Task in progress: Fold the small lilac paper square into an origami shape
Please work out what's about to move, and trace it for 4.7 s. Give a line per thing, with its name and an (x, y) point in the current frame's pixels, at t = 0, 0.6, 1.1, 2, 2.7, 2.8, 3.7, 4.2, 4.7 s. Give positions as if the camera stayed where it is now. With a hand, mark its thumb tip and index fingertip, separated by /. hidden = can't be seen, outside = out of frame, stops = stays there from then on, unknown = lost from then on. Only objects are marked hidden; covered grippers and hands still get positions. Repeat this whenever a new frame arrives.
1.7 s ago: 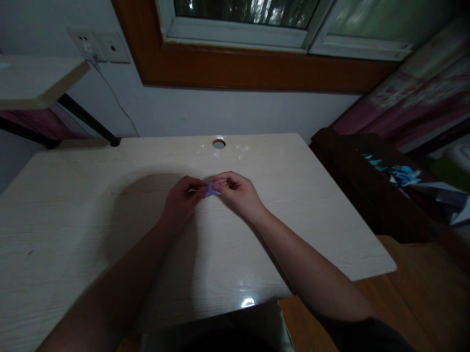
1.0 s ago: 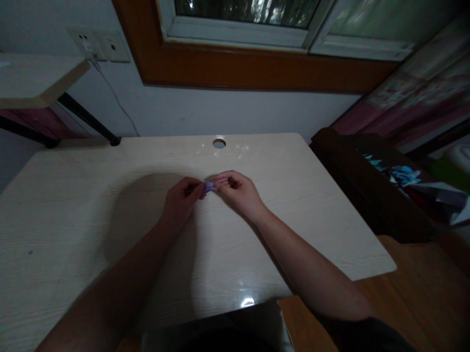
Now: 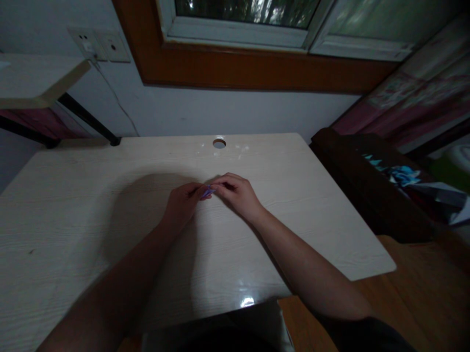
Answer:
small folded lilac paper: (207, 191) (209, 186) (213, 193) (214, 189) (213, 194) (213, 193) (213, 193) (214, 193) (219, 192)
left hand: (209, 186)/(210, 191) (207, 184)/(207, 187) (209, 191)/(210, 193) (208, 190)/(209, 187) (206, 188)/(207, 191) (206, 188)/(207, 190) (206, 187)/(207, 188) (206, 194)/(209, 190) (212, 197)/(209, 193)
right hand: (213, 186)/(210, 187) (218, 181)/(218, 183) (216, 185)/(214, 185) (216, 185)/(216, 186) (212, 191)/(214, 188) (212, 191)/(214, 188) (213, 189)/(213, 188) (214, 189)/(219, 184) (220, 182)/(221, 183)

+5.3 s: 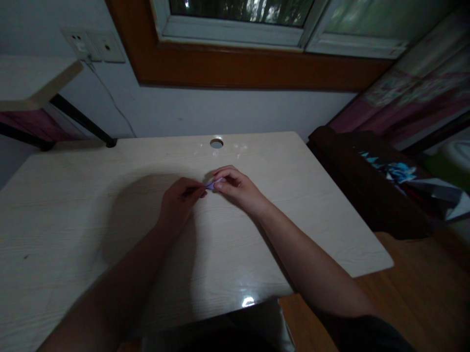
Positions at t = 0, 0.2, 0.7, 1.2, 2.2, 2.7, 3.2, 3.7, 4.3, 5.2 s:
small folded lilac paper: (211, 186) (211, 187) (211, 187) (212, 186) (210, 189) (207, 194) (205, 190) (204, 191) (199, 191) (199, 194)
left hand: (205, 190)/(202, 188) (206, 193)/(206, 191) (207, 196)/(209, 195) (209, 197)/(205, 194) (207, 198)/(203, 191) (206, 197)/(205, 189) (206, 196)/(204, 194) (207, 197)/(203, 193) (207, 199)/(204, 195) (206, 201)/(197, 200)
right hand: (216, 187)/(215, 183) (215, 191)/(216, 189) (218, 191)/(219, 191) (218, 189)/(219, 190) (218, 190)/(218, 189) (217, 192)/(217, 191) (215, 189)/(215, 186) (214, 191)/(213, 190) (211, 193)/(209, 193) (215, 196)/(210, 196)

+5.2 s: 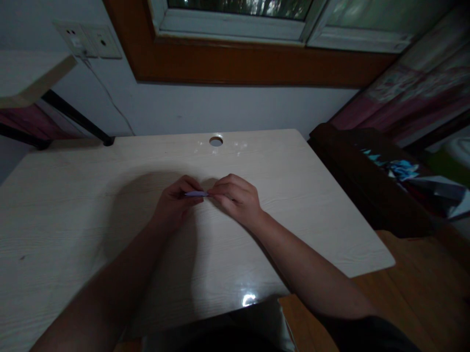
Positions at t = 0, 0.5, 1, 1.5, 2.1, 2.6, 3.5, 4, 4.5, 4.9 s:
small folded lilac paper: (197, 194) (205, 183) (206, 184) (207, 187) (208, 187) (208, 190) (208, 187) stops
left hand: (204, 200)/(195, 199) (201, 190)/(196, 190) (205, 192)/(201, 190) (206, 194)/(202, 191) (207, 194)/(201, 189) (207, 196)/(204, 190) (206, 195)/(202, 193) (207, 196)/(205, 187) stops
right hand: (213, 195)/(208, 195) (220, 186)/(212, 182) (208, 190)/(208, 185) (207, 194)/(210, 193) (209, 189)/(215, 187) (211, 188)/(216, 187) (213, 186)/(215, 184) (214, 185)/(216, 182) stops

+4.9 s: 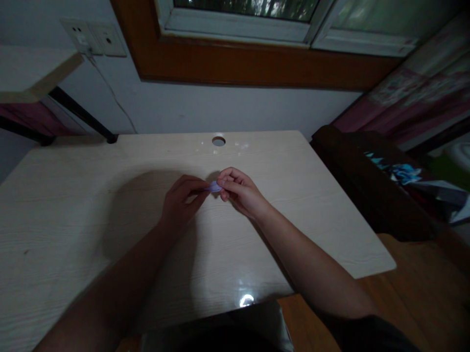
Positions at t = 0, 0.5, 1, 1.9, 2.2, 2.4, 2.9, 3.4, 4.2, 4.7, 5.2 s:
left hand: (209, 193)/(209, 187) (209, 191)/(207, 186) (210, 193)/(208, 188) (209, 189)/(205, 189) (206, 189)/(204, 187) (206, 189)/(200, 184) (206, 190)/(194, 178) (206, 190)/(192, 183) (206, 192)/(206, 189) (207, 194)/(207, 190) (205, 196)/(208, 194)
right hand: (219, 182)/(222, 181) (219, 181)/(222, 181) (220, 182)/(221, 180) (219, 182)/(220, 181) (214, 190)/(211, 186) (213, 191)/(209, 187) (214, 189)/(210, 187) (213, 192)/(208, 189) (215, 196)/(210, 190) stops

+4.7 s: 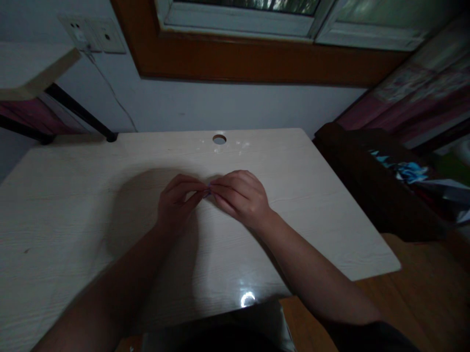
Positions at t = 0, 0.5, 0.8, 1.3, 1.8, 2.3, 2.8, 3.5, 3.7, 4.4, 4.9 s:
left hand: (207, 193)/(207, 189) (205, 195)/(208, 193) (208, 196)/(207, 193) (201, 191)/(201, 189) (207, 192)/(207, 187) (208, 191)/(209, 188) (207, 191)/(209, 187) (198, 189)/(200, 183) (197, 185)/(204, 176) (209, 188)/(205, 183) (205, 184)/(203, 185)
right hand: (215, 198)/(210, 192) (217, 196)/(210, 189) (217, 198)/(209, 191) (221, 191)/(212, 185) (219, 191)/(213, 187) (216, 192)/(214, 189) (217, 192)/(215, 190) (222, 191)/(218, 190) (220, 195)/(215, 193) (213, 186)/(210, 187) (212, 184)/(213, 189)

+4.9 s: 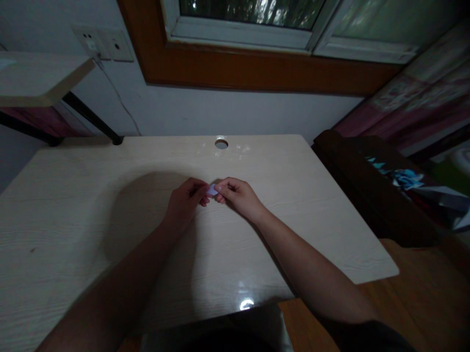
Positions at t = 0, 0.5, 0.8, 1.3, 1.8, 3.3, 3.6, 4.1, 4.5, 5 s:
right hand: (215, 188)/(216, 192) (214, 192)/(214, 194) (215, 190)/(215, 193) (213, 191)/(213, 195) (215, 191)/(215, 195) (217, 185)/(214, 190) (214, 190)/(213, 189) (215, 190)/(214, 194) (215, 189)/(213, 190) (222, 178)/(217, 186)

